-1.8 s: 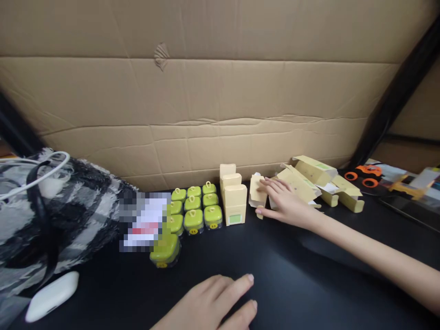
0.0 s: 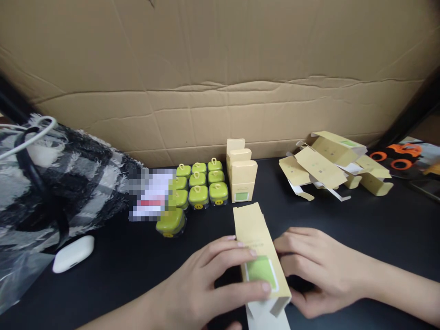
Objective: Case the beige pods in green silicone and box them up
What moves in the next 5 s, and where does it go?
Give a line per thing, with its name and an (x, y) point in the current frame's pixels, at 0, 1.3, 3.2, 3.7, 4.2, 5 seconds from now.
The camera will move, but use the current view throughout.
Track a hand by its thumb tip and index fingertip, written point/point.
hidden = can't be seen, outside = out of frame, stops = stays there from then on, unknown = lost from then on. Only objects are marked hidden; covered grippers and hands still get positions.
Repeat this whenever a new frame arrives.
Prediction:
beige carton with green label: (261, 259) (250, 253) (257, 149) (255, 145) stops
beige carton with green label: (321, 168) (321, 168) (321, 168) (325, 167) (339, 160) (263, 262)
left hand: (239, 315)/(265, 289) (231, 302)/(256, 275) unknown
right hand: (286, 285)/(280, 280) (285, 306)/(272, 299) (253, 147)/(251, 143) (294, 149)/(293, 141) (327, 177)/(333, 147) outside/(269, 268)

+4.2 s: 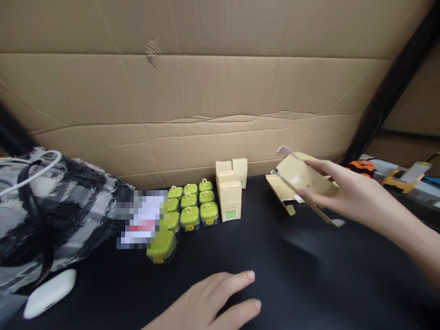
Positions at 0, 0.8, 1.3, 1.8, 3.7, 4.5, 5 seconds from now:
beige carton with green label: (306, 179) (252, 281) (242, 273) (242, 277) (247, 181) stops
beige carton with green label: (309, 158) (309, 158) (309, 158) (309, 158) (309, 158) (301, 170) (293, 181)
left hand: (238, 321)/(254, 300) (236, 315)/(248, 277) (247, 329)/(242, 293) outside/(249, 298) unknown
right hand: (299, 194)/(300, 169) outside/(255, 284) outside/(263, 328) outside (249, 180)/(245, 174) unknown

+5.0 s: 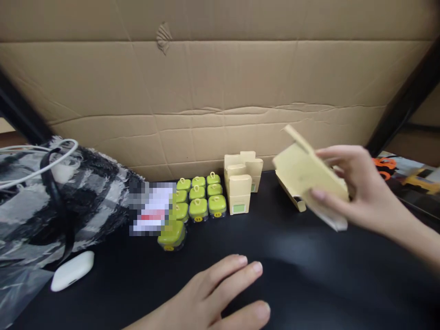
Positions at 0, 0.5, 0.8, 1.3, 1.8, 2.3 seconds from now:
beige carton with green label: (309, 176) (256, 253) (254, 255) stops
left hand: (251, 317)/(261, 308) (252, 304)/(260, 280) (257, 317)/(260, 291) (241, 289)/(258, 283) (243, 287)/(258, 273) (250, 297)/(256, 267)
right hand: (307, 192)/(312, 161) (290, 328)/(256, 238) outside/(269, 277) (292, 307)/(269, 302) (284, 306)/(272, 301) (283, 297)/(268, 290)

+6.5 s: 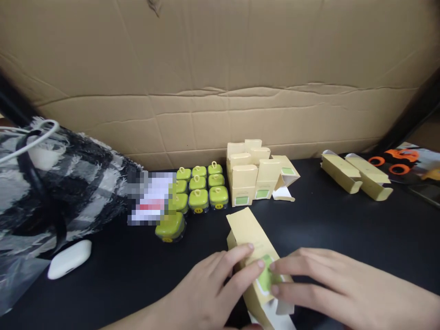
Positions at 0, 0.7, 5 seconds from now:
beige carton with green label: (258, 261) (255, 260) (270, 146)
beige carton with green label: (286, 173) (286, 173) (313, 245)
left hand: (263, 324)/(259, 266) (247, 323)/(261, 271) unknown
right hand: outside/(272, 295) outside/(274, 324) (336, 247)/(290, 226)

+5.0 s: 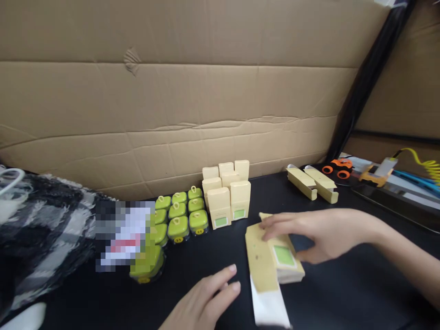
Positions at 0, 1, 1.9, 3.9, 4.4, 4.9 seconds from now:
beige carton with green label: (276, 257) (229, 280) (229, 281) (248, 179) stops
beige carton with green label: (302, 182) (302, 182) (302, 182) (302, 182) (293, 188) (252, 307)
right hand: (301, 255)/(262, 242) outside (266, 329)/outside (251, 177)/(249, 169) (289, 199)/(293, 196) outside/(261, 303)

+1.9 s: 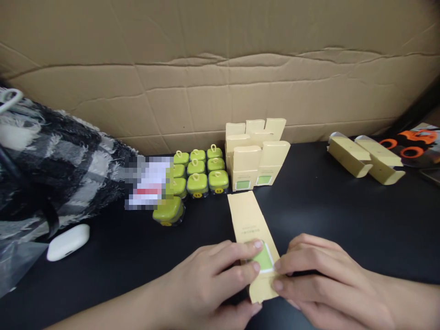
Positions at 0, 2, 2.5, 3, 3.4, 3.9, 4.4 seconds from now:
beige carton with green label: (254, 243) (287, 136) stops
beige carton with green label: (350, 155) (350, 155) (338, 158) (289, 278) (273, 270) (264, 249) (258, 247)
right hand: (289, 291)/(277, 292) (283, 140)/(281, 130) (324, 170)/(330, 168) (346, 317)/(292, 271) (301, 274)/(270, 252) (319, 316)/(283, 282) outside

